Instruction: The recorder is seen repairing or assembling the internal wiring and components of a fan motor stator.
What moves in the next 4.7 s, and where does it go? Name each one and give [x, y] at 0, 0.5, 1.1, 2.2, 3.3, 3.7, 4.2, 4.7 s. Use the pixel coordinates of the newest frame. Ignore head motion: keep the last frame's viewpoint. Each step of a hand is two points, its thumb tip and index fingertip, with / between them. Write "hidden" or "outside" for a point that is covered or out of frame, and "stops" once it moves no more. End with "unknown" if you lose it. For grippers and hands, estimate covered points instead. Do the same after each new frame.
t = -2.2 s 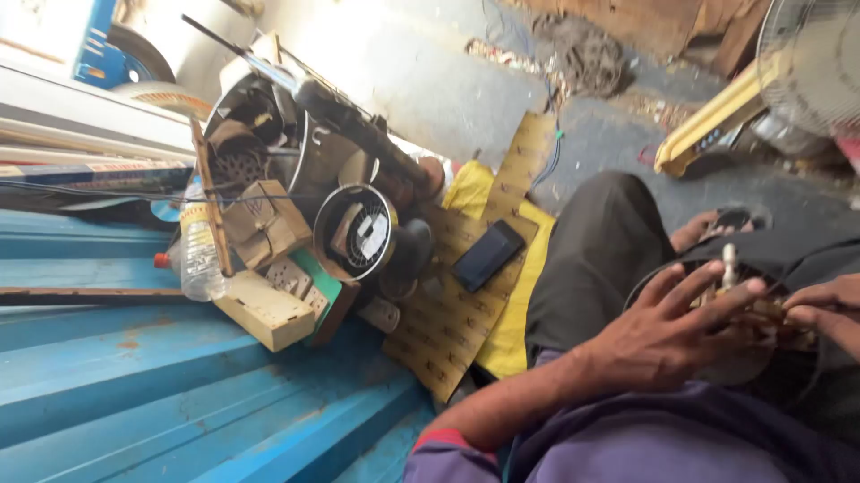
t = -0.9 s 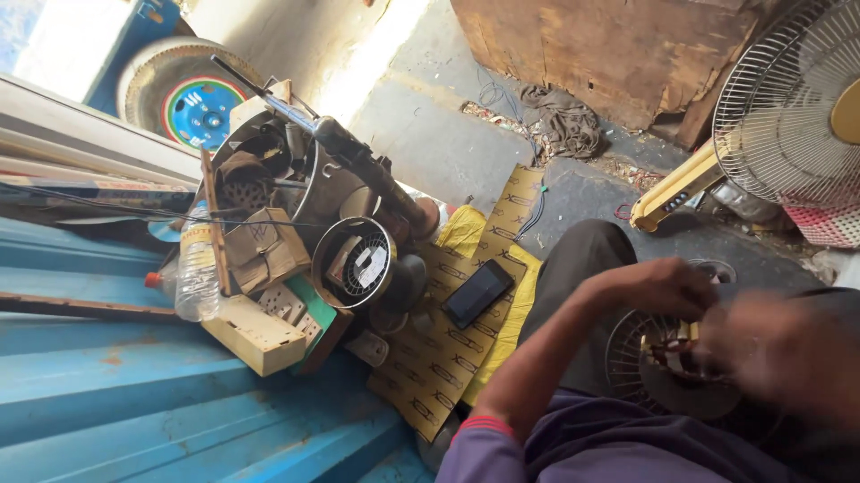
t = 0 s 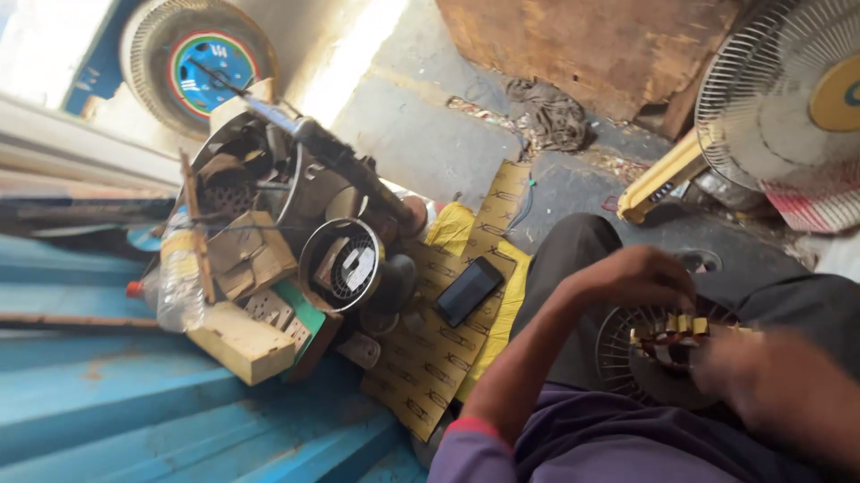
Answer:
fan motor stator with copper windings: [685, 338] [720, 340] [717, 339] [692, 332] stops
left hand: [683, 296]/[691, 290] [704, 369]/[723, 362] [708, 370]/[732, 357] [659, 297]/[647, 292] [656, 286]/[658, 283] stops
right hand: [721, 379]/[708, 377] [750, 321]/[744, 313] [743, 390]/[738, 368] [713, 277]/[717, 269] [716, 276]/[716, 270] [717, 277]/[717, 270] stops

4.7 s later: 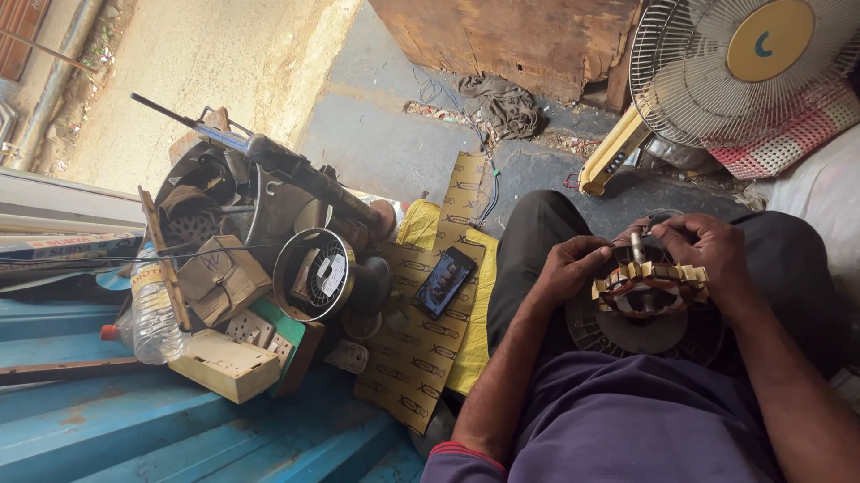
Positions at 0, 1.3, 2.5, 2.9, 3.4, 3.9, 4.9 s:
fan motor stator with copper windings: [649, 286] [654, 302] [677, 301] [682, 290] [676, 288] [668, 311] [677, 306]
left hand: [606, 251]/[610, 247] [650, 271]/[662, 261] [697, 250]/[678, 246] [668, 320]/[689, 306] [678, 322]/[686, 304] [658, 293]/[664, 286] [648, 339]/[669, 324]
right hand: [658, 231]/[663, 227] [687, 328]/[683, 328] [694, 214]/[725, 216] [706, 269]/[711, 260] [729, 329]/[728, 324] [708, 352]/[700, 353] [713, 303]/[706, 292]

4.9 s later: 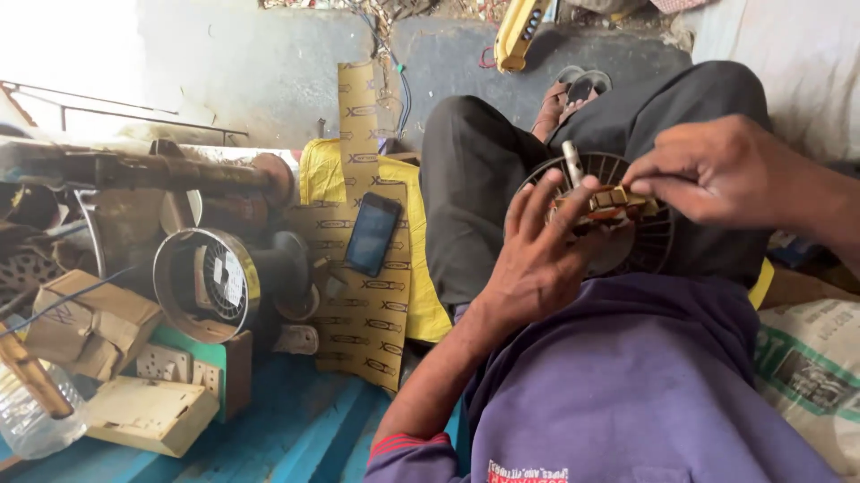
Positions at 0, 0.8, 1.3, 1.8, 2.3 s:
fan motor stator with copper windings: [605, 209] [602, 213] [603, 213] [587, 220] [589, 218]
left hand: [580, 254]/[600, 233] [600, 232]/[601, 230] [613, 236]/[606, 181] [571, 190]/[580, 178] [580, 157]/[570, 152]
right hand: [642, 196]/[634, 185] [613, 160]/[613, 144] [663, 202]/[664, 193] [625, 270]/[627, 258] [606, 160]/[613, 144]

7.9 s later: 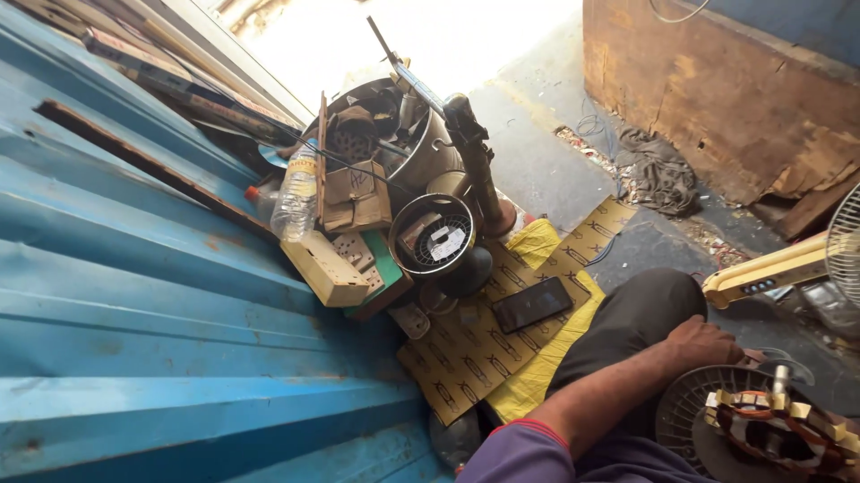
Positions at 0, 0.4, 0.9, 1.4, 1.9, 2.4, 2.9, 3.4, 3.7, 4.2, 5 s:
fan motor stator with copper windings: [779, 424] [779, 424] [779, 424] [779, 424] [779, 424] [779, 424] [779, 424] [779, 424] outside outside outside
left hand: [741, 368]/[732, 364] [742, 367]/[734, 363] [737, 373]/[730, 371] [738, 375]/[727, 372] [744, 375]/[731, 370] [751, 377]/[731, 371] [742, 375]/[733, 372] [743, 348]/[747, 345] outside/[857, 481] outside outside

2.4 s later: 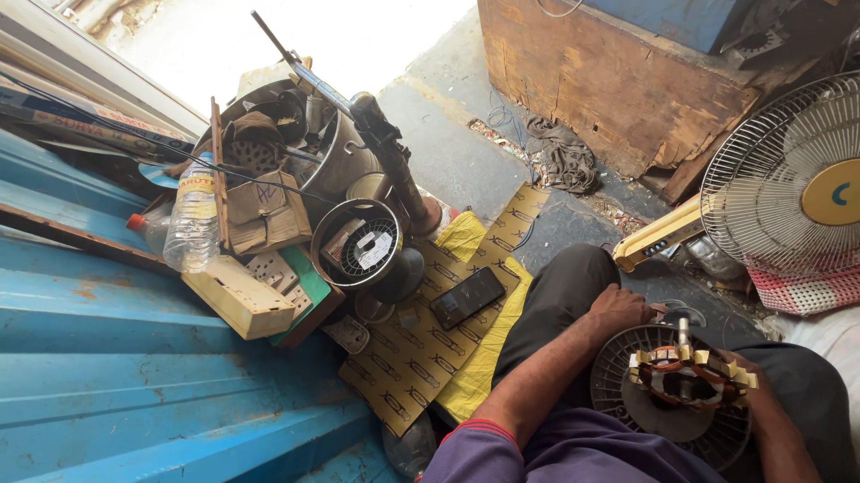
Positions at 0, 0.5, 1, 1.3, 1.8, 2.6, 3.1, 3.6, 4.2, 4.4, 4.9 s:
fan motor stator with copper windings: [691, 374] [691, 374] [691, 374] [763, 398] [779, 393] [782, 378] [789, 387] [778, 374] [756, 364] [737, 380] [712, 376]
left hand: [656, 326]/[641, 324] [650, 326]/[643, 325] [648, 302]/[651, 299] [735, 418]/[747, 400] [759, 386]/[756, 356] [770, 358]/[759, 349] [746, 414]/[770, 410] [740, 394]/[767, 381] [734, 357]/[744, 347] [702, 413]/[740, 401] [724, 347]/[718, 337]
right hand: [710, 358]/[700, 359] [708, 356]/[695, 357] [785, 387]/[785, 389] [787, 427]/[772, 386] [748, 380]/[741, 373] [766, 333]/[775, 328] [790, 386]/[798, 379] [805, 453]/[788, 432] [756, 458]/[743, 442] [767, 414]/[764, 400] [733, 343]/[738, 331]

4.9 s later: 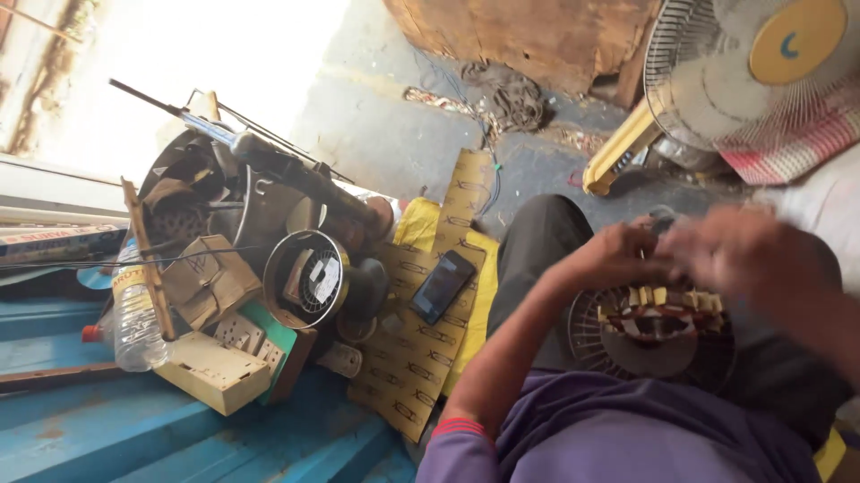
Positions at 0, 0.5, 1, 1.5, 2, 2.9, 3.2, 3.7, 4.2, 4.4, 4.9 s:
fan motor stator with copper windings: [658, 309] [690, 312] [686, 335] [664, 337] [696, 325] [684, 335] [694, 329] [690, 324] [658, 334] [687, 330] [660, 311]
left hand: [670, 269]/[663, 259] [672, 348]/[697, 327] [679, 310]/[690, 300] [676, 288]/[673, 274] [706, 284]/[698, 276] [668, 297]/[680, 290] [690, 341]/[699, 331] [699, 332]/[701, 292] [678, 291]/[683, 283] [691, 333]/[697, 295] [643, 281]/[652, 272]
right hand: [677, 262]/[679, 248] [733, 291]/[731, 277] [737, 397]/[724, 386] [708, 306]/[702, 299] [716, 244]/[724, 237] [733, 377]/[717, 370] [725, 276]/[723, 270] [753, 376]/[736, 358] [702, 325]/[723, 330] [743, 342]/[757, 339] [686, 358]/[689, 355]

